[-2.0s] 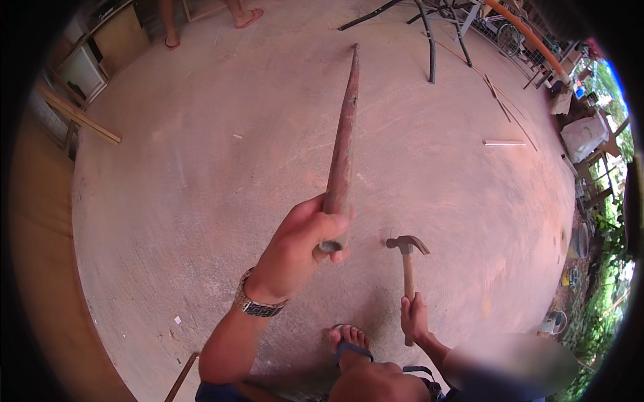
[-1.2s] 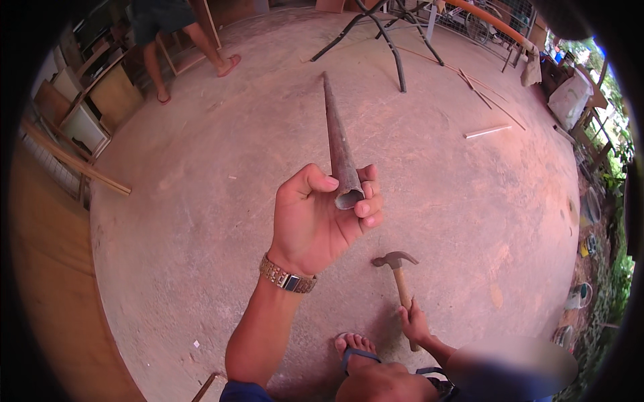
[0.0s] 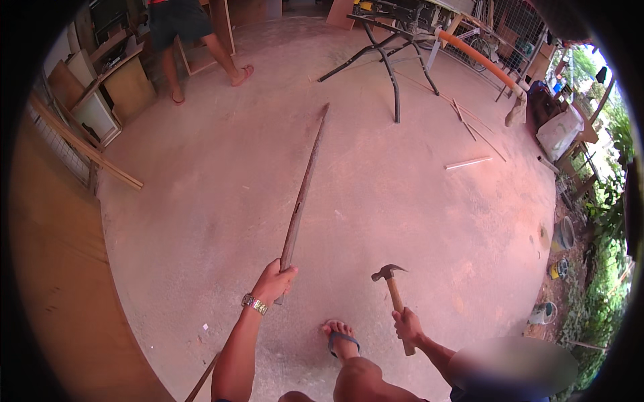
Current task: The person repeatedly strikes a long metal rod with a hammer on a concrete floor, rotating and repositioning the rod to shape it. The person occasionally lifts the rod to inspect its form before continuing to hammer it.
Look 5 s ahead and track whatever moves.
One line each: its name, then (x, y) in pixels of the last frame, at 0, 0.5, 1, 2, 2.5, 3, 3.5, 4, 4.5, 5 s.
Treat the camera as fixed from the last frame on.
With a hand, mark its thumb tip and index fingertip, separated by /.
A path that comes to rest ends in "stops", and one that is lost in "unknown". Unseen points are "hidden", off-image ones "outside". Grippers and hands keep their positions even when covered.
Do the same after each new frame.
long rusty metal pipe: (303, 191) outside hidden hidden (115, 256) outside (531, 130) hidden hidden hidden
claw hammer with wooden handle: (395, 298) outside outside (547, 344) (544, 323) (538, 315) (548, 287) (532, 259) (525, 244) (498, 200)
right hand: (395, 314)/(399, 321) outside outside (547, 352)/(543, 367) (552, 342)/(550, 356) (542, 324)/(537, 342) (549, 292)/(548, 310) (532, 256)/(535, 269) (535, 234)/(538, 242) (510, 216)/(514, 221)

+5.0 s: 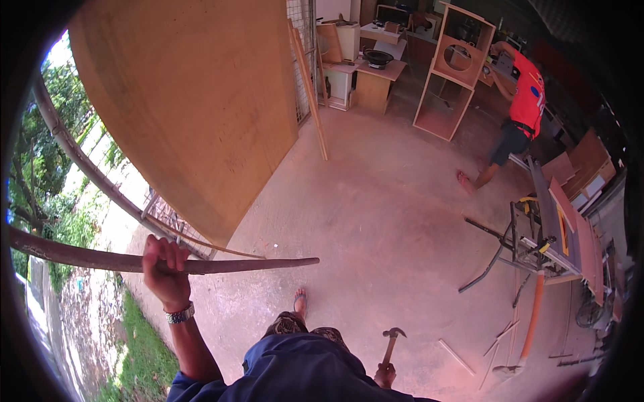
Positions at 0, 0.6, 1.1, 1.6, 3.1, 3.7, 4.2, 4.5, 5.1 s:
long rusty metal pipe: (161, 264) (256, 152) (306, 122) (351, 142) (370, 294) (382, 308) (380, 305) (381, 307) (382, 316)
claw hammer with wooden handle: (388, 353) (393, 283) (412, 235) (429, 182) (338, 389) (366, 379) (375, 373) stops
left hand: (144, 249)/(153, 259) (266, 161)/(263, 167) (315, 129)/(312, 131) (357, 140)/(352, 139) (368, 286)/(373, 282) (379, 305)/(385, 301) (377, 304)/(382, 299) (377, 305)/(383, 300) (390, 323)/(400, 316)
right hand: (381, 362)/(381, 366) (383, 293)/(383, 295) (388, 259)/(388, 262) (421, 187)/(423, 191) (336, 383)/(329, 382) (362, 377)/(360, 378) (370, 372)/(369, 374) stops

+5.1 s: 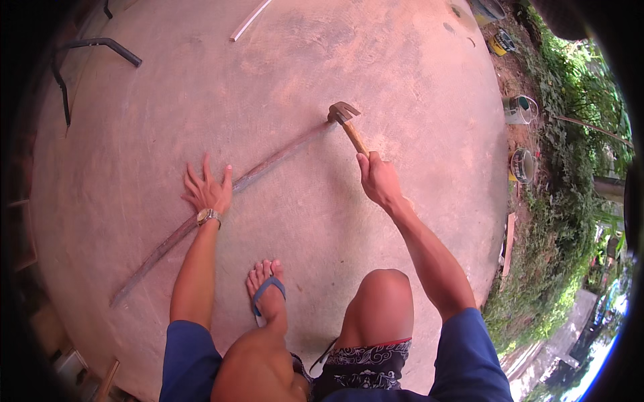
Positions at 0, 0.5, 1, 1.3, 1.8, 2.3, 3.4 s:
claw hammer with wooden handle: (357, 142) (370, 131) (391, 110) (407, 129) (363, 151) (377, 152) (396, 123)
right hand: (359, 156)/(370, 163) (373, 143)/(379, 152) (387, 125)/(391, 140) (381, 141)/(385, 150) (365, 146)/(375, 155) (371, 159)/(379, 165) (390, 135)/(393, 146)

